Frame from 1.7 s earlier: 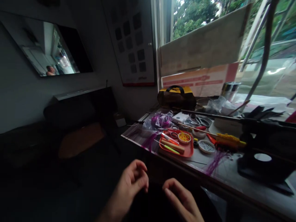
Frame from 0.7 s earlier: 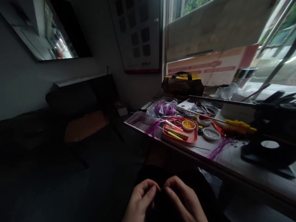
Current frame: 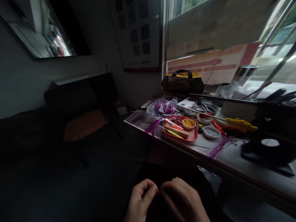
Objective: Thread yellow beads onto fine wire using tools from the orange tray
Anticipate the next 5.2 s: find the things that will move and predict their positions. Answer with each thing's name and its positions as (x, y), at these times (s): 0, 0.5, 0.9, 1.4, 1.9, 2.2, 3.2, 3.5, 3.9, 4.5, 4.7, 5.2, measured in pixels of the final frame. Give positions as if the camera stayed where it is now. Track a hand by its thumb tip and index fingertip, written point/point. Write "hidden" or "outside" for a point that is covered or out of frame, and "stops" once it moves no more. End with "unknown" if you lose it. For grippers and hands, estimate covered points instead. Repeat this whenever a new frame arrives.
left hand: (157, 184)/(156, 195) (157, 185)/(157, 194) (157, 186)/(157, 196) (155, 185)/(156, 194) (156, 185)/(156, 195) (157, 185)/(157, 195) (158, 186)/(157, 197) (158, 186)/(156, 199) (159, 185)/(157, 198) (158, 185)/(157, 200) stops
right hand: (164, 189)/(162, 196) (165, 190)/(163, 197) (165, 191)/(163, 198) (164, 192)/(162, 197) (165, 193)/(162, 198) (165, 192)/(162, 197) (163, 190)/(164, 202) (161, 192)/(162, 202) (161, 189)/(163, 199) stops

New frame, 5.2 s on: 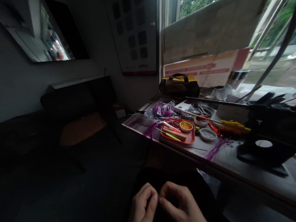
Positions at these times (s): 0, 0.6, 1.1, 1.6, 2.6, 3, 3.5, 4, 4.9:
left hand: (157, 191)/(156, 207) (159, 191)/(157, 207) (159, 191)/(157, 206) (158, 190)/(157, 206) (156, 189)/(157, 204) (156, 187)/(157, 201) (153, 185)/(155, 198) (154, 184)/(156, 199) (157, 186)/(157, 200)
right hand: (159, 198)/(162, 205) (160, 199)/(164, 204) (159, 198)/(163, 203) (160, 198)/(163, 206) (158, 196)/(161, 205) (158, 193)/(160, 203) (158, 193)/(154, 196) (159, 192)/(160, 201) (159, 192)/(161, 201)

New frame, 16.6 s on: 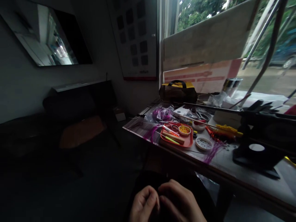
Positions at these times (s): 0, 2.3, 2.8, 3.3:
right hand: (162, 196)/(157, 195) (162, 199)/(156, 203) (162, 198)/(161, 207) (163, 197)/(162, 207)

